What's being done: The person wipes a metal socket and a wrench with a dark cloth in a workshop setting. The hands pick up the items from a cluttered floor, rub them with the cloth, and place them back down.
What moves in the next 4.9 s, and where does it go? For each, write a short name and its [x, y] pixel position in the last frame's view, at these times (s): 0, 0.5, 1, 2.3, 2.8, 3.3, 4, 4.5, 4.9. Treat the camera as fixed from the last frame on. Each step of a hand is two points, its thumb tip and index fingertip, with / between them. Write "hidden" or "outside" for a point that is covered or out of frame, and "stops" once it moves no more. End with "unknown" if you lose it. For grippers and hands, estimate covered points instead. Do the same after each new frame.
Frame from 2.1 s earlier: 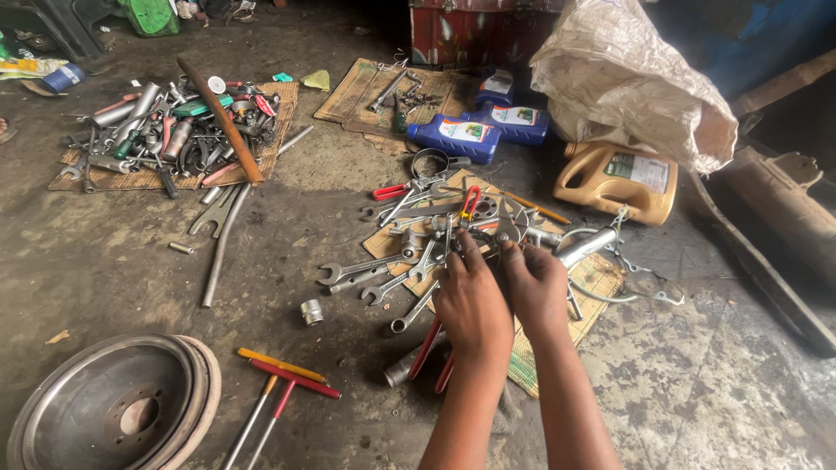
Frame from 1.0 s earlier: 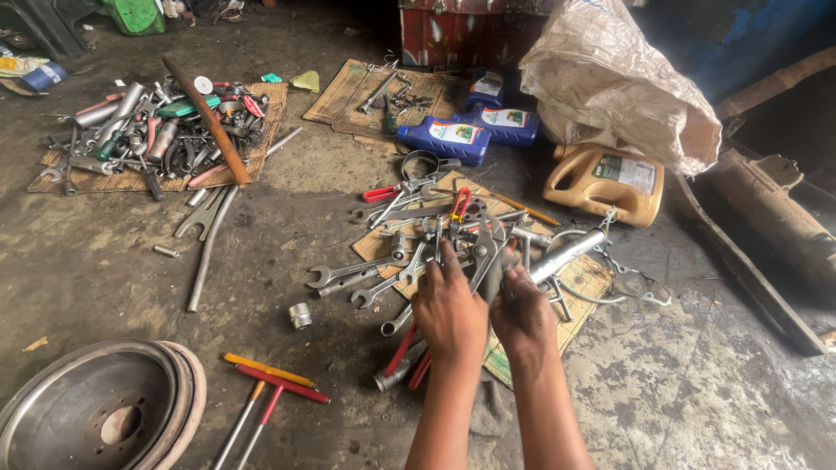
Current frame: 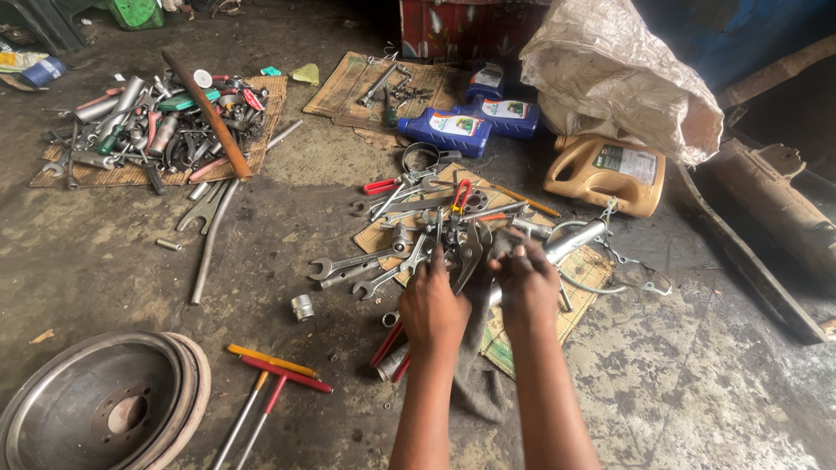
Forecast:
red-handled groove-joint pliers: [460, 279] [461, 284] [454, 278] [462, 278] [462, 274] [465, 288] [249, 396] [260, 413] [269, 388]
dark grey cloth: [478, 333] [480, 331] [469, 335] [479, 335] [478, 336] [486, 328] [484, 319] [505, 306] [507, 294]
left hand: [452, 296]/[434, 246] [457, 312]/[443, 258] [445, 289]/[431, 236] [446, 282]/[456, 224] [453, 286]/[452, 231] [446, 301]/[454, 239] [255, 401]/[233, 372] [303, 372]/[282, 370] [500, 273]/[496, 255]
right hand: [520, 249]/[512, 237] [492, 248]/[514, 245] [496, 238]/[484, 242] [512, 228]/[506, 243] [518, 227]/[500, 232] [514, 237]/[509, 242] [534, 229]/[529, 231] [572, 233]/[563, 230] [528, 217]/[518, 226]

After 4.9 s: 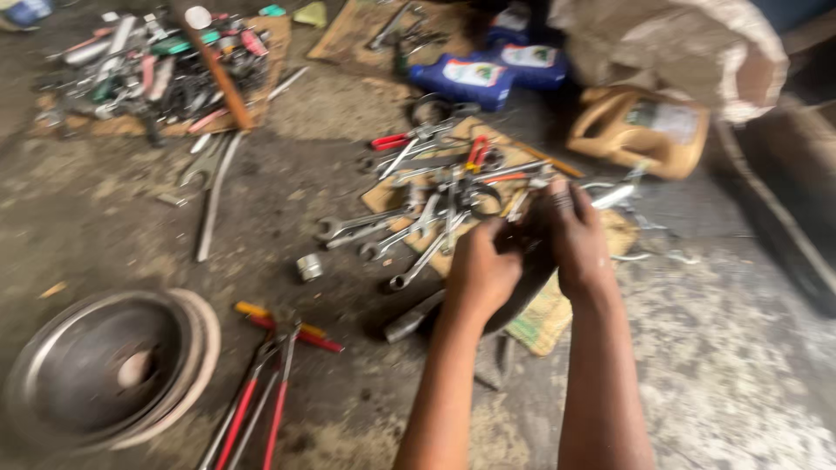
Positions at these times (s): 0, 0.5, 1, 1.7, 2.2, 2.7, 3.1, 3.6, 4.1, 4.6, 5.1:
dark grey cloth: [526, 268] [501, 237] [475, 272] [587, 241] [647, 224] [607, 242] [535, 226] [601, 276] [499, 294] [494, 301] [502, 300]
short wide chrome socket: [308, 268] [308, 268] [308, 268] [308, 268] [308, 268] [308, 268] [308, 268] [295, 266] [454, 226] [458, 231] [462, 235]
left hand: [520, 244]/[515, 224] [470, 142]/[471, 135] [676, 343]/[674, 351] [619, 390]/[636, 388] [587, 269]/[556, 228] [611, 350]/[629, 338] [574, 355]/[586, 340] [317, 266]/[295, 269] [452, 231]/[458, 198] [471, 202]/[458, 230] [445, 207]/[452, 225]
right hand: [554, 183]/[541, 192] [519, 218]/[505, 217] [477, 234]/[474, 227] [583, 178]/[570, 169] [564, 188]/[565, 181] [572, 203]/[574, 193] [561, 210]/[564, 198] [554, 224]/[554, 210] [469, 252]/[471, 240] [457, 245]/[468, 227] [493, 205]/[461, 233]

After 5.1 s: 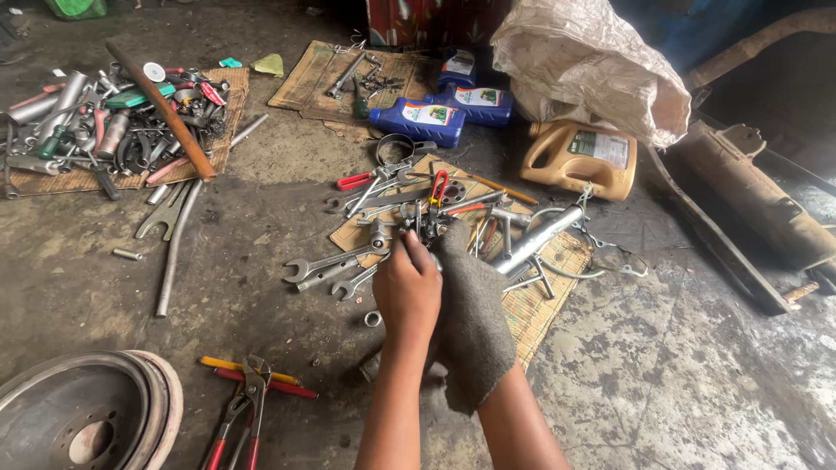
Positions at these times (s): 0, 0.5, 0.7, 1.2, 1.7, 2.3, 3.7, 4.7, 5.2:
dark grey cloth: [473, 320] [497, 312] [489, 312] [496, 319] [497, 319] [489, 322] [490, 313] [485, 298] [484, 299]
short wide chrome socket: [431, 261] [454, 274] [455, 278] [466, 273] [469, 267] [479, 259] [477, 271] [467, 257] [468, 257]
left hand: [415, 237]/[422, 253] [445, 228]/[446, 245] [453, 233]/[433, 245] [467, 242]/[438, 261] [458, 237]/[451, 262] [479, 237]/[455, 246] [468, 233]/[446, 261] [454, 225]/[447, 253] [464, 233]/[466, 245]
right hand: [458, 232]/[431, 260] [441, 258]/[446, 261] [445, 261]/[449, 256] [462, 266]/[456, 254] [440, 282]/[452, 252] [475, 239]/[453, 250] [466, 269]/[475, 236] [470, 259]/[472, 247] [451, 283]/[453, 268]

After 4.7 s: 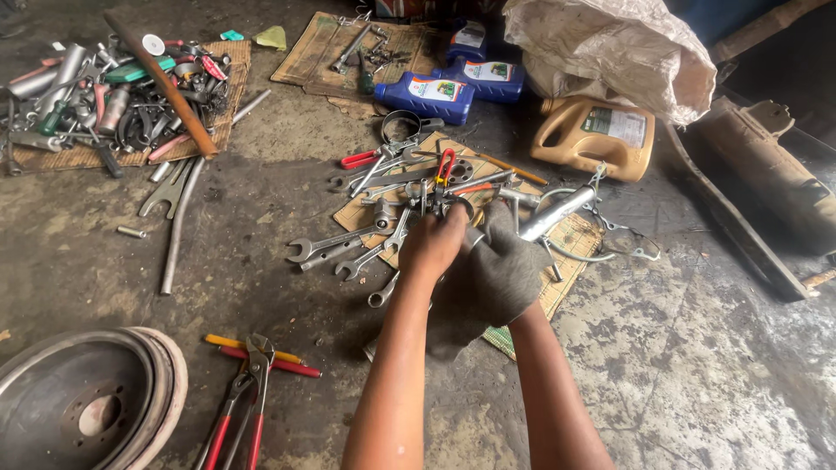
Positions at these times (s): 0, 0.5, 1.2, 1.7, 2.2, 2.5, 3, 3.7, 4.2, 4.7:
dark grey cloth: [490, 281] [488, 282] [491, 281] [488, 271] [477, 281] [474, 271] [479, 252] [462, 264] [466, 270] [469, 266]
short wide chrome socket: [472, 239] [470, 239] [468, 240] [468, 233] [453, 237] [446, 243] [447, 242] [437, 236] [441, 246] [412, 219]
left hand: [460, 205]/[452, 234] [470, 213]/[472, 226] [463, 221]/[460, 236] [466, 205]/[459, 226] [444, 232]/[449, 224] [443, 218]/[432, 233] [442, 213]/[424, 214] [433, 211]/[428, 226] [437, 243]/[446, 222] [420, 216]/[411, 207]
right hand: [475, 240]/[478, 229] [454, 265]/[457, 249] [468, 248]/[476, 226] [466, 243]/[474, 218] [448, 258]/[444, 232] [428, 252]/[434, 210] [439, 237]/[452, 219] [440, 242]/[447, 229] [433, 254]/[431, 249] [432, 273]/[440, 241]

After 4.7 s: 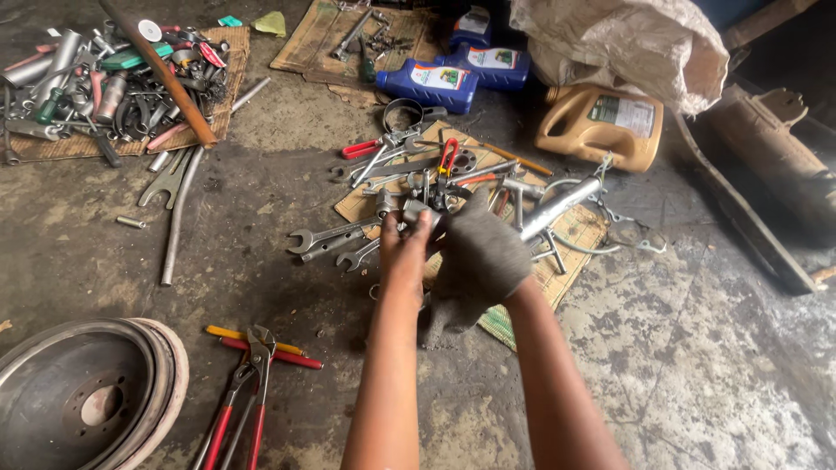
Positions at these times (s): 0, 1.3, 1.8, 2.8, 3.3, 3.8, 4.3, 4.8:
dark grey cloth: [477, 261] [471, 261] [484, 251] [466, 250] [482, 276] [493, 266] [496, 253] [498, 235]
short wide chrome socket: [418, 214] [440, 229] [449, 224] [460, 227] [466, 228] [470, 226] [468, 219] [468, 210]
left hand: [426, 211]/[417, 202] [437, 208]/[434, 214] [444, 203]/[443, 223] [426, 214]/[430, 231] [483, 228]/[469, 215] [487, 234]/[478, 211] [489, 225]/[477, 206] [481, 215]/[464, 199]
right hand: [439, 270]/[447, 237] [425, 266]/[426, 229] [453, 256]/[463, 236] [438, 246]/[445, 215] [477, 215]/[463, 224] [478, 213]/[473, 213] [482, 194]/[469, 202] [489, 196]/[478, 195]

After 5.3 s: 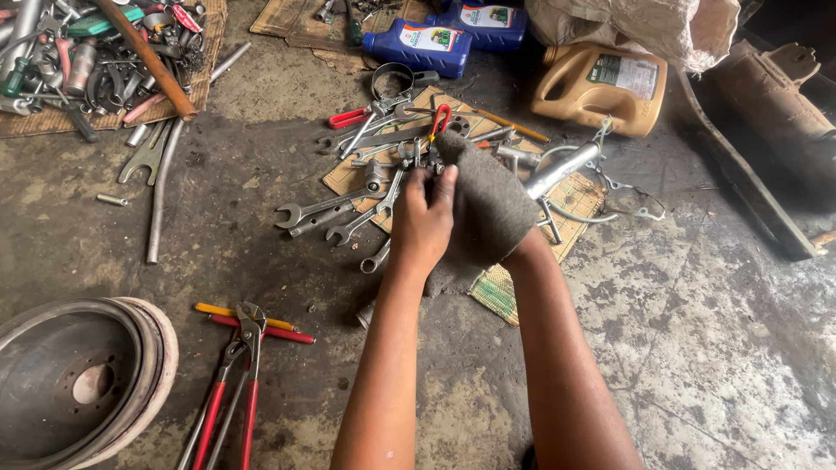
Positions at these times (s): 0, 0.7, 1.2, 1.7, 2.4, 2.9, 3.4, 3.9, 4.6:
dark grey cloth: [486, 209] [498, 222] [495, 226] [490, 233] [475, 237] [496, 218] [484, 217] [488, 238] [488, 241]
short wide chrome socket: [434, 183] [456, 192] [464, 192] [435, 194] [428, 201] [459, 185] [445, 185] [454, 189] [459, 185]
left hand: [452, 169]/[443, 179] [435, 174]/[445, 190] [466, 186]/[459, 176] [454, 171]/[450, 188] [449, 194]/[426, 184] [478, 177]/[466, 157] [453, 182]/[442, 177] [441, 177]/[443, 176] [439, 166]/[450, 172]
right hand: [478, 165]/[460, 172] [468, 172]/[452, 147] [446, 211]/[441, 196] [439, 199]/[434, 184] [436, 253]/[443, 198] [430, 218]/[442, 178] [437, 221]/[440, 178] [466, 172]/[452, 171] [478, 176]/[463, 179]

